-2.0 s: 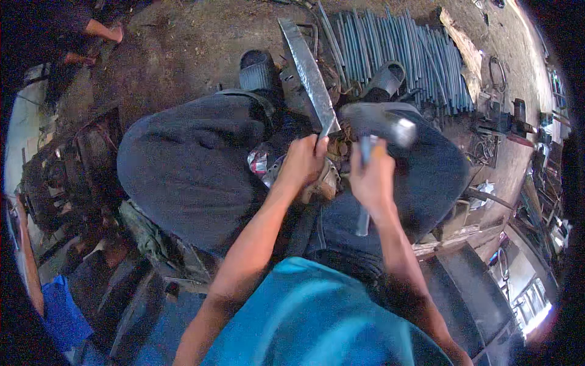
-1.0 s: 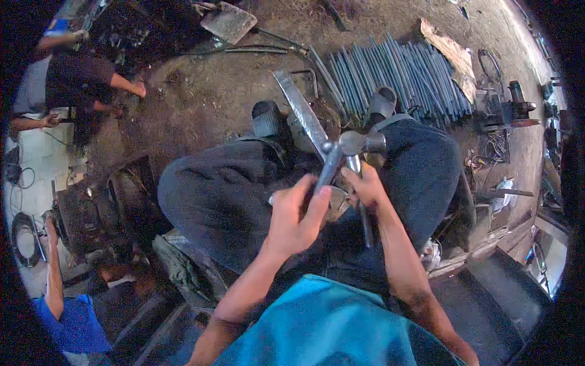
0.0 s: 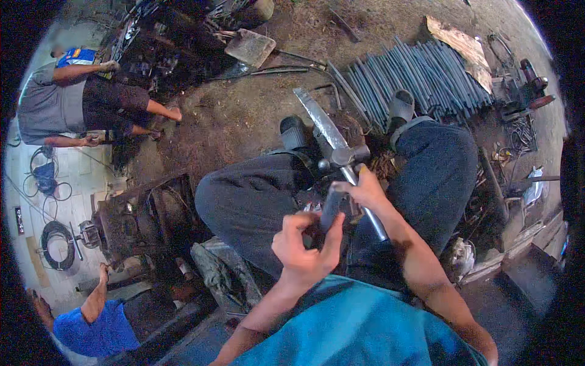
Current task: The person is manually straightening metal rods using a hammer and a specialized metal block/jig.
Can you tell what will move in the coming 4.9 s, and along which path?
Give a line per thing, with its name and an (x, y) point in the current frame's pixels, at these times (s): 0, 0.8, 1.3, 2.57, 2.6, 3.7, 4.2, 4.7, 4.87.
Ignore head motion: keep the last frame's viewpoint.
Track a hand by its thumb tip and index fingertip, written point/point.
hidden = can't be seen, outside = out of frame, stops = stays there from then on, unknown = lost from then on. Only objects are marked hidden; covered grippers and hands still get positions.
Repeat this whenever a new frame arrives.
ball-peen hammer with metal handle: (351, 178) (381, 156) (366, 163) (353, 133) (350, 127) (359, 141) (354, 143) (365, 161) (359, 136)
gray metal rod: (329, 212) (343, 198) (350, 191) (345, 192) (346, 191) (345, 192) (344, 193) (346, 190) (342, 192)
left hand: (339, 217)/(317, 219) (353, 173)/(352, 188) (352, 170)/(352, 186) (351, 170)/(352, 184) (352, 170)/(352, 185) (353, 176)/(350, 186) (352, 174)/(349, 184) (350, 173)/(348, 181) (346, 173)/(342, 179)
right hand: (341, 182)/(354, 174) (372, 167)/(377, 165) (361, 169)/(368, 165) (349, 125)/(354, 145) (349, 119)/(353, 140) (357, 131)/(363, 148) (351, 135)/(359, 149) (363, 154)/(372, 160) (353, 126)/(358, 147)

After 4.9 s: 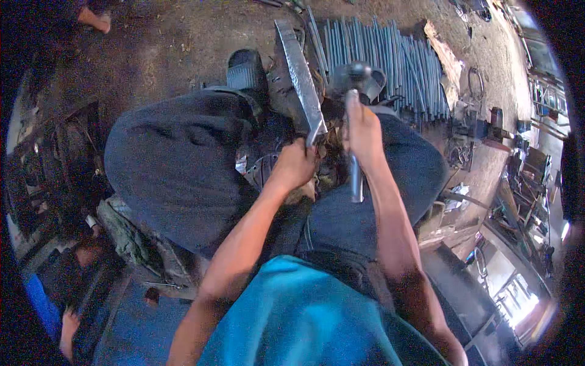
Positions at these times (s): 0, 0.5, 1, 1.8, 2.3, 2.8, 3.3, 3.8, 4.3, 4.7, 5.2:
ball-peen hammer with metal handle: (354, 110) (349, 112) (347, 140) (356, 119) (340, 126) (367, 142) (432, 167) (427, 137) (383, 118) (346, 143) (340, 135)
gray metal rod: (300, 160) (305, 157) (306, 161) (306, 162) (307, 163) (304, 160) (297, 167) (298, 170) (299, 167) (287, 183) (374, 185)
left hand: (312, 140)/(302, 144) (321, 139)/(310, 145) (320, 143)/(309, 146) (315, 144)/(306, 147) (317, 152)/(304, 145) (315, 149)/(299, 148) (312, 148)/(299, 146) (314, 150)/(300, 145) (316, 150)/(302, 143) (310, 150)/(296, 145) (371, 217)/(357, 200)
right hand: (353, 96)/(345, 120) (346, 104)/(353, 119) (342, 138)/(348, 145) (358, 111)/(353, 129) (340, 123)/(342, 132) (364, 137)/(357, 148) (401, 170)/(381, 164) (420, 140)/(393, 149) (392, 113)/(372, 133) (344, 140)/(342, 151) (328, 139)/(335, 143)

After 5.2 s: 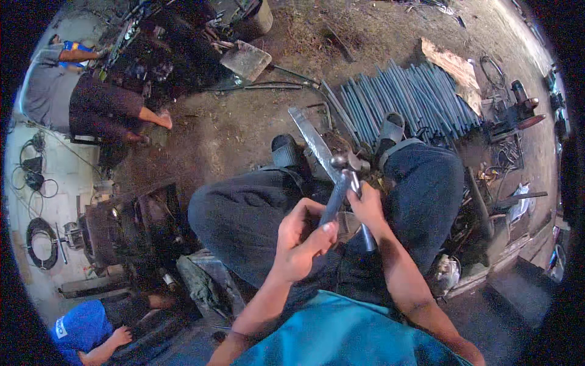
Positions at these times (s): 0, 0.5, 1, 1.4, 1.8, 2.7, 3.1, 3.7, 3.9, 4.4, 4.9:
ball-peen hammer with metal handle: (355, 184) (346, 186) (331, 169) (318, 158) (336, 154) stops
gray metal rod: (333, 203) (326, 193) (252, 175) (258, 142) (250, 140) (315, 117) (356, 102) (363, 103) (327, 128) (330, 127) (362, 99)
left hand: (333, 224)/(328, 217) (334, 235)/(333, 215) (210, 134)/(219, 137) (245, 109)/(251, 113) (198, 102)/(206, 118) (198, 104)/(214, 120) (222, 97)/(231, 88) (212, 89)/(235, 76) (208, 91)/(236, 68) (227, 109)/(243, 72) (232, 89)/(245, 70)
right hand: (349, 190)/(358, 192) (339, 194)/(349, 190) (331, 175)/(336, 174) (324, 166)/(329, 163) (337, 122)/(333, 131) (457, 82)/(399, 29) (483, 96)/(441, 36) (488, 102)/(450, 37) unknown

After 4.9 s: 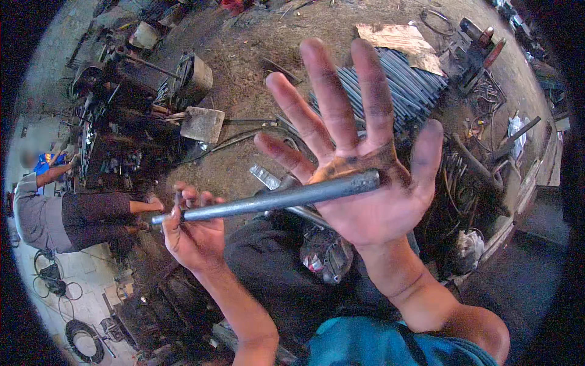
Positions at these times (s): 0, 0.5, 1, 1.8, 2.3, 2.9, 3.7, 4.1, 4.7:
gray metal rod: (270, 201) (279, 203) (277, 200) (266, 176) (240, 187) (273, 158) (281, 178) (274, 187) (276, 179)
left hand: (173, 211)/(176, 185) (218, 183)/(220, 188) (220, 187)/(230, 189) (188, 194)/(201, 196) (172, 219)/(198, 211) (145, 233)/(174, 155) (140, 285)/(167, 165) (141, 299)/(156, 173) (132, 280)/(155, 171)
right hand: (448, 121)/(363, 41) (469, 179)/(365, 61) (474, 198)/(367, 63) (450, 123)/(382, 55) (378, 105)/(347, 92) (376, 103)/(364, 104) (387, 103)/(368, 82) (370, 99)/(360, 102) (387, 92)/(372, 88)

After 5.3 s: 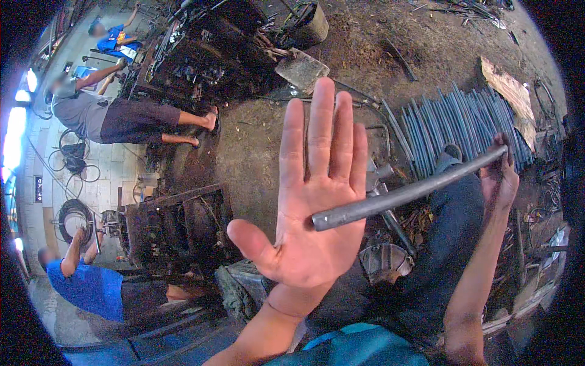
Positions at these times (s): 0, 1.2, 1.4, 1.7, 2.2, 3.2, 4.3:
gray metal rod: (413, 191) (408, 231) (410, 225) (389, 226) (400, 118) (355, 191) (390, 149)
right hand: (505, 151)/(501, 133) (410, 150)/(403, 153) (406, 153)/(401, 155) (415, 149)/(411, 155) (505, 165)/(533, 142) (392, 291)/(458, 283) (444, 153)/(440, 155)

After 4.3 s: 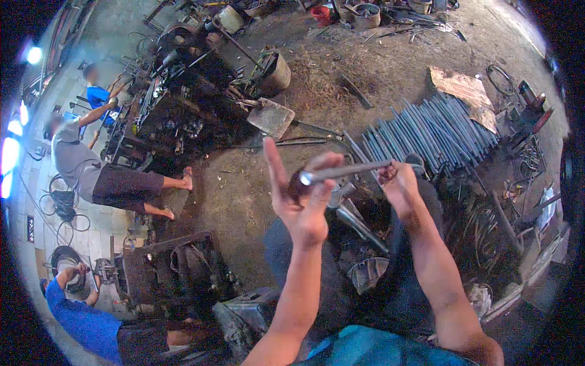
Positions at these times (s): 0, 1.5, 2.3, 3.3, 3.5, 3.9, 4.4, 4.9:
gray metal rod: (347, 169) (366, 226) (252, 181) (291, 186) (297, 187) stops
left hand: (317, 178)/(259, 146) (268, 273)/(274, 240) (230, 174)/(234, 170) (342, 126)/(335, 114) (354, 170)/(350, 161) (354, 176)/(350, 165) (370, 185)/(366, 171) (365, 178)/(362, 170)
right hand: (390, 158)/(386, 160) (454, 151)/(445, 141) (343, 205)/(348, 192) (386, 184)/(389, 177) (393, 161)/(396, 157) (409, 153)/(415, 148) (396, 165)/(398, 164) (393, 167)/(395, 167)

